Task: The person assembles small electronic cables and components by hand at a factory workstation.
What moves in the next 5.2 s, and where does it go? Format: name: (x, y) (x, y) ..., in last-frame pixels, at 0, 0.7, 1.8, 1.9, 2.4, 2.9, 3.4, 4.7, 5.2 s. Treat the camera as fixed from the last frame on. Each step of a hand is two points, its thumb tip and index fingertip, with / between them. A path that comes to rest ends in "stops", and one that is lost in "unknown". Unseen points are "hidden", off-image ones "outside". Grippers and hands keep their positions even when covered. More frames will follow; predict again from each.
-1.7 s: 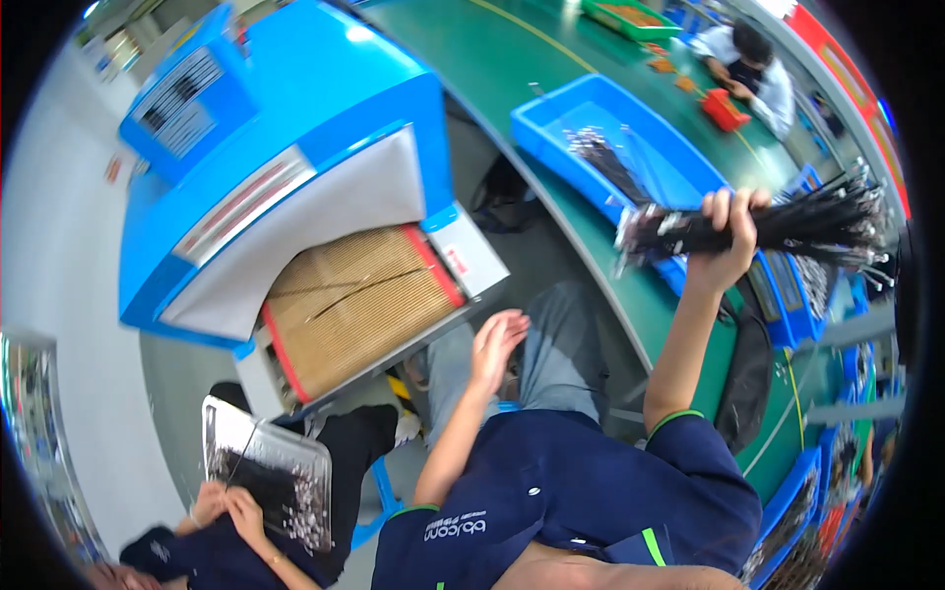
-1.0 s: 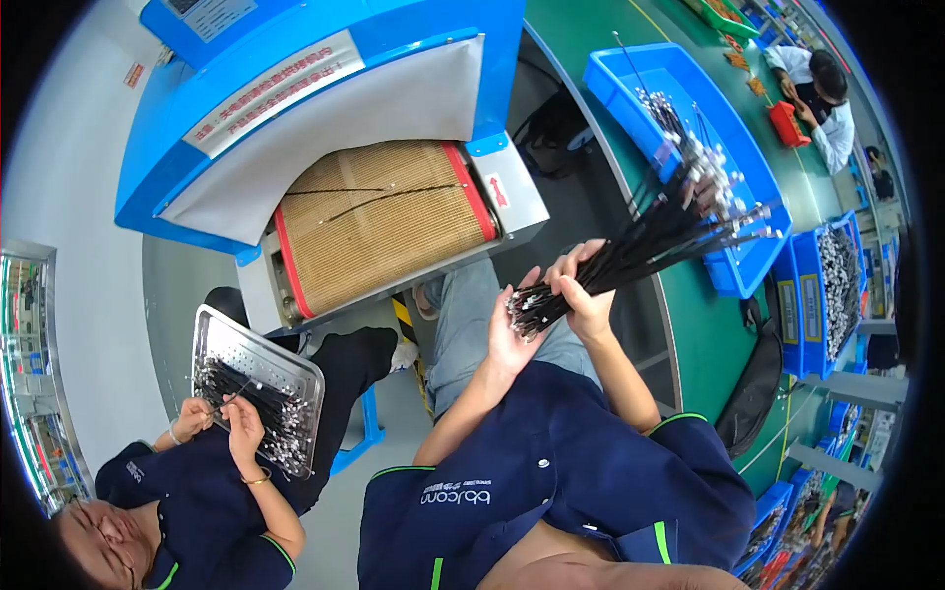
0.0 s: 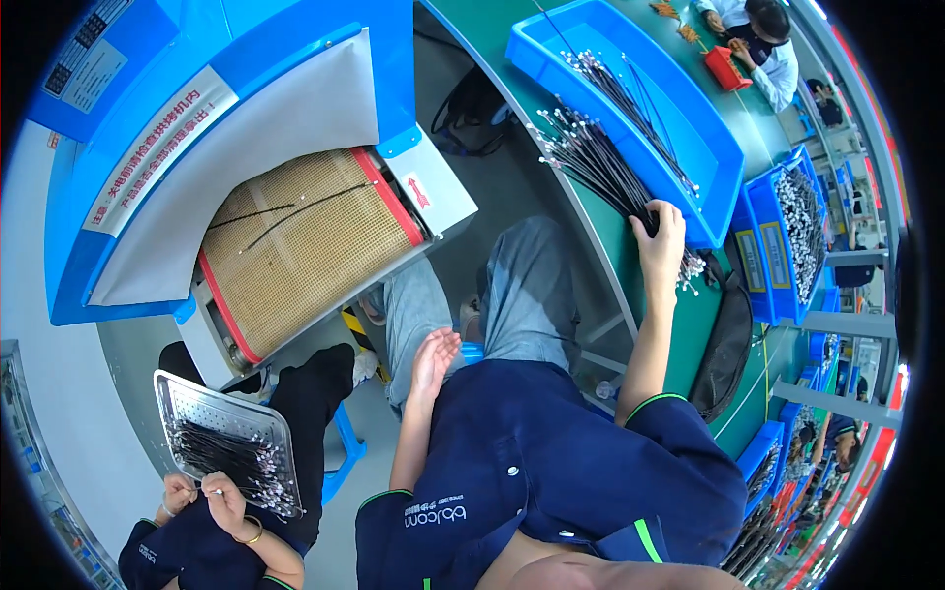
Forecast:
bundle of black cables: (620, 186) (637, 191) (660, 217) (651, 219) (631, 197) stops
black cable with metal ends: hidden hidden hidden hidden hidden (585, 316) (487, 303) (491, 314) (495, 311)
left hand: (437, 334)/(446, 327) (447, 336)/(453, 329) (378, 499)/(391, 494) (524, 360)/(528, 353) (556, 375)/(559, 367) (473, 329)/(461, 298) (384, 355)/(385, 349) (438, 340)/(434, 332) (434, 339)/(436, 333)
right hand: (635, 218)/(652, 204) (677, 210)/(685, 211) (734, 264)/(746, 257) (729, 271)/(744, 267) (761, 284)/(770, 283) (580, 319)/(574, 308) (537, 295)/(530, 284) (455, 337)/(450, 328) (461, 332)/(459, 323)

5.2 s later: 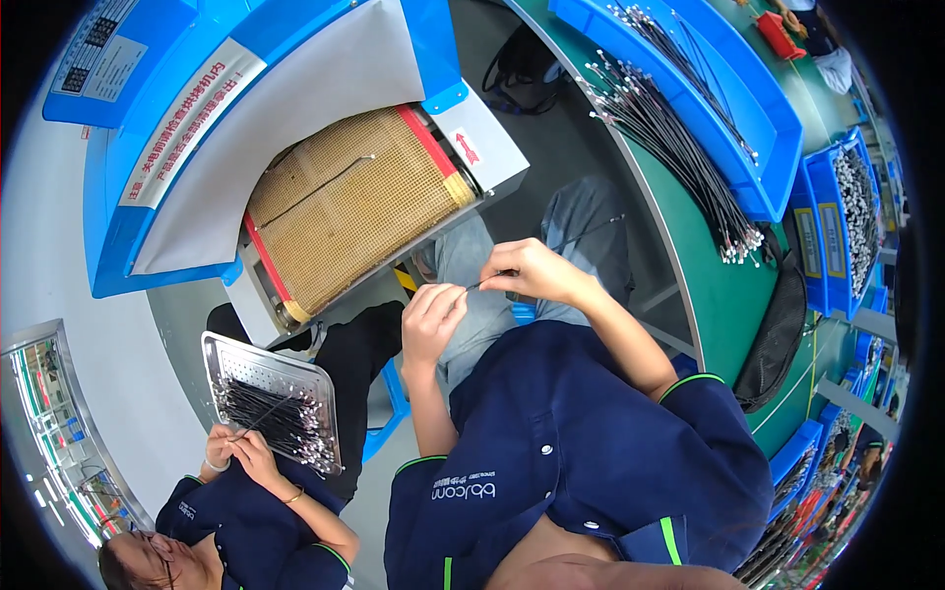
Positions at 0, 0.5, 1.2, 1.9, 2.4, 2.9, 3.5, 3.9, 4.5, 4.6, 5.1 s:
black cable with metal ends: (524, 265) (492, 265) (475, 258) (473, 266) (467, 271) (377, 217) (371, 202) (363, 196) stops
left hand: (459, 294)/(459, 287) (407, 301)/(404, 297) (387, 312)/(383, 307) (378, 317)/(374, 312) (372, 321)/(367, 318) (291, 266)/(288, 264) (283, 249)/(274, 241) (412, 300)/(416, 292) (329, 267)/(346, 240) (329, 270)/(348, 245) (338, 489)/(344, 472)
right hand: (486, 287)/(485, 277) (527, 259)/(529, 250) (556, 233)/(553, 225) (552, 245)/(552, 236) (549, 257)/(552, 249) (444, 215)/(450, 206) (442, 200)/(443, 184) (709, 194)/(711, 185) (768, 207)/(779, 201) (773, 216)/(783, 217) (813, 238)/(818, 239)

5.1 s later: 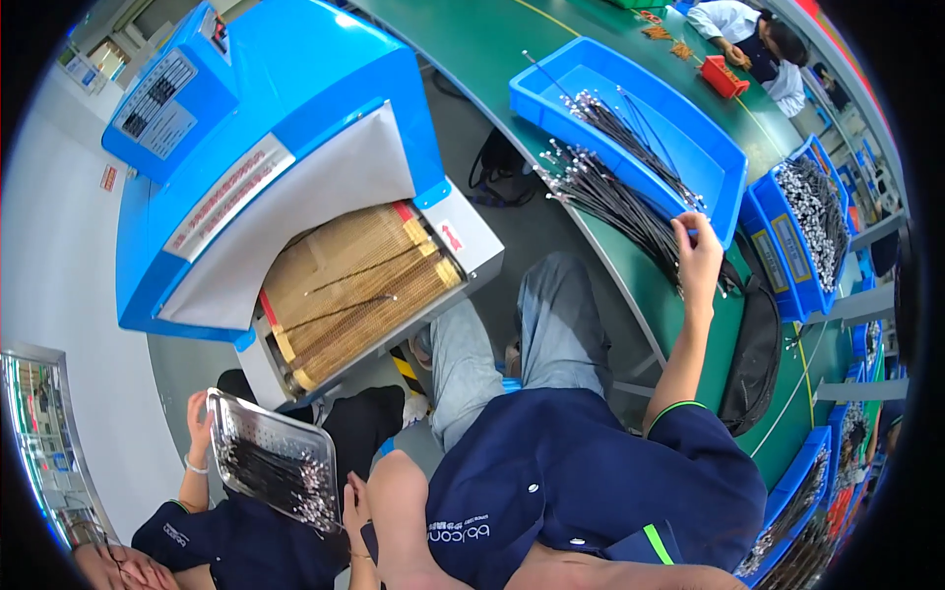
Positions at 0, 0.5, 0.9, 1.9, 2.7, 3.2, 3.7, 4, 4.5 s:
black cable with metal ends: (660, 211) (559, 316) (502, 369) (504, 350) (495, 355) (499, 358) (472, 353) (469, 350) (467, 358)
left hand: (340, 490)/(346, 474) (438, 425)/(439, 417) (440, 412)/(439, 404) (451, 364)/(448, 358) (444, 372)/(442, 368) (447, 370)/(447, 367) (413, 380)/(413, 377) stops
right hand: (676, 219)/(682, 219) (548, 359)/(538, 354) (476, 393)/(471, 389) (460, 360)/(457, 355) (461, 361)/(461, 357) (463, 362)/(462, 358) (510, 337)/(512, 333) stops

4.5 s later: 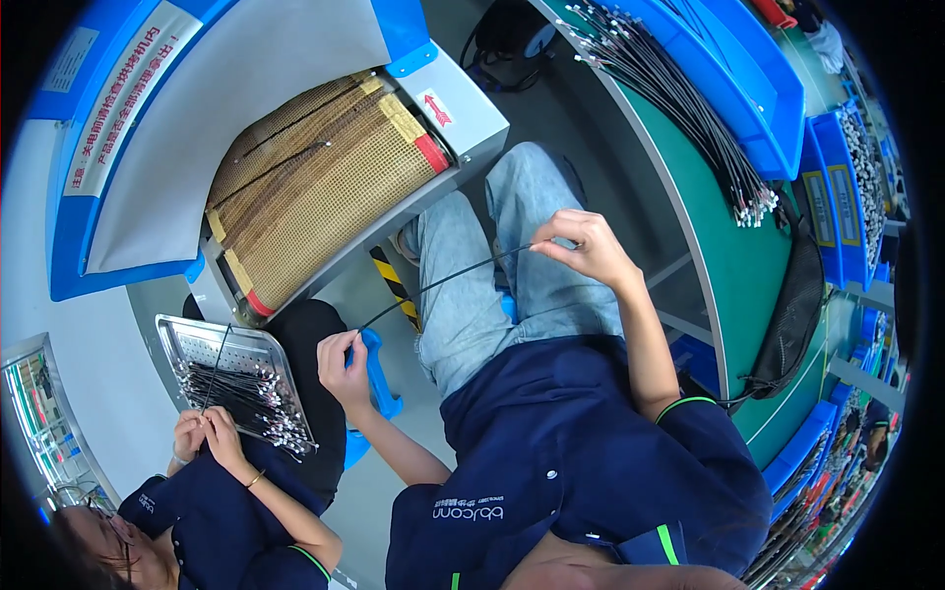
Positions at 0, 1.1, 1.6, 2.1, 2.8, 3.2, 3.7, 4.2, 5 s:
black cable with metal ends: (455, 274) (327, 170) (302, 139) stops
black cable with metal ends: hidden hidden hidden hidden hidden hidden hidden (645, 44) (469, 168)
left hand: (354, 333)/(351, 330) (243, 215)/(240, 215) (201, 204)/(191, 197) (275, 279)/(269, 268) (415, 358)/(410, 341) (424, 321)/(420, 308) (401, 312)/(397, 300) (369, 309)/(366, 297) (357, 249)/(320, 228)
right hand: (535, 247)/(539, 242) (384, 139)/(388, 130) (331, 128)/(317, 110) (369, 306)/(376, 298) (416, 359)/(425, 351) (451, 300)/(452, 292) (711, 91)/(722, 84) (663, 53)/(668, 58) (502, 169)/(489, 156)

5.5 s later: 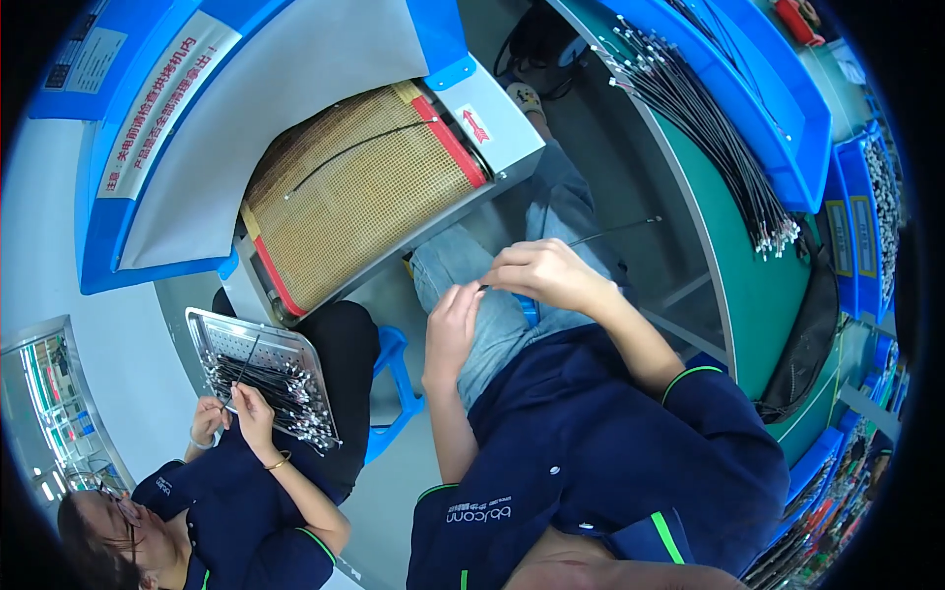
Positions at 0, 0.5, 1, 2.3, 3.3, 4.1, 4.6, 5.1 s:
black cable with metal ends: (549, 252) (549, 263) (541, 265) (527, 271) (507, 269) (480, 280) (479, 290) (463, 284)
left hand: (478, 293)/(477, 282) (480, 295)/(476, 286) (472, 295)/(470, 290) (465, 306)/(464, 302) (430, 316)/(427, 314) (392, 335)/(387, 333) (388, 344)/(384, 342) (372, 331)/(367, 328)
right hand: (501, 286)/(495, 277) (499, 290)/(499, 280) (499, 292)/(497, 283) (520, 282)/(514, 272) (534, 264)/(534, 255) (556, 246)/(558, 239) (557, 263)/(560, 257) (549, 259)/(552, 252)

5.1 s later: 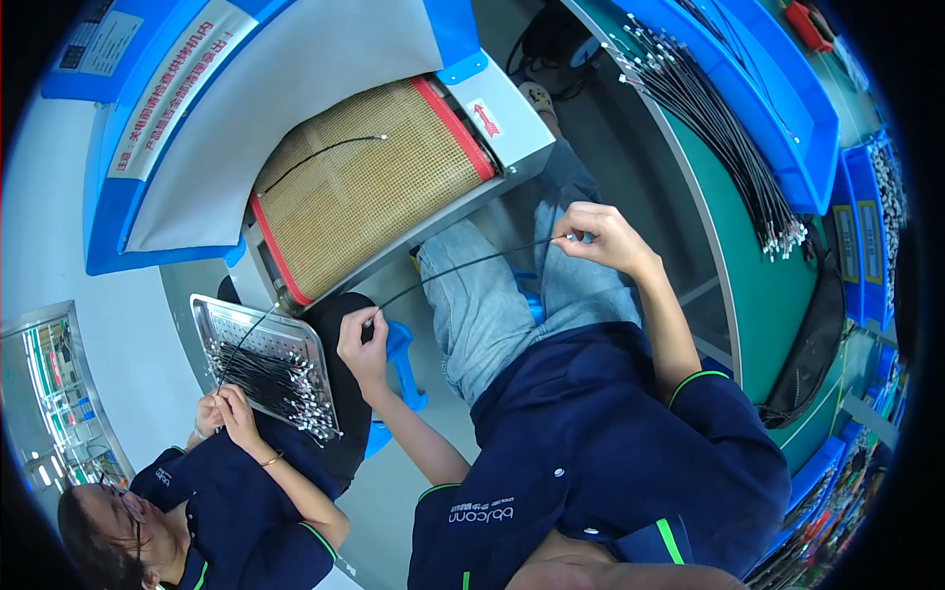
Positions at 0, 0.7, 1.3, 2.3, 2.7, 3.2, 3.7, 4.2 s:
black cable with metal ends: (470, 264) (366, 162) (335, 154) stops
black cable with metal ends: hidden hidden hidden (728, 131) (474, 260) (479, 274) (463, 257) (525, 252)
left hand: (376, 310)/(372, 307) (300, 209)/(294, 210) (288, 226)/(279, 214) (433, 288)/(434, 275) (382, 289)/(357, 266) (432, 302)/(427, 296) (382, 311)/(382, 307) (456, 294)/(457, 287)
right hand: (557, 241)/(559, 235) (451, 144)/(452, 134) (685, 119)/(683, 97) (808, 144)/(814, 140) (521, 251)/(506, 242) (445, 295)/(432, 287) (540, 234)/(533, 226) (468, 288)/(463, 280)

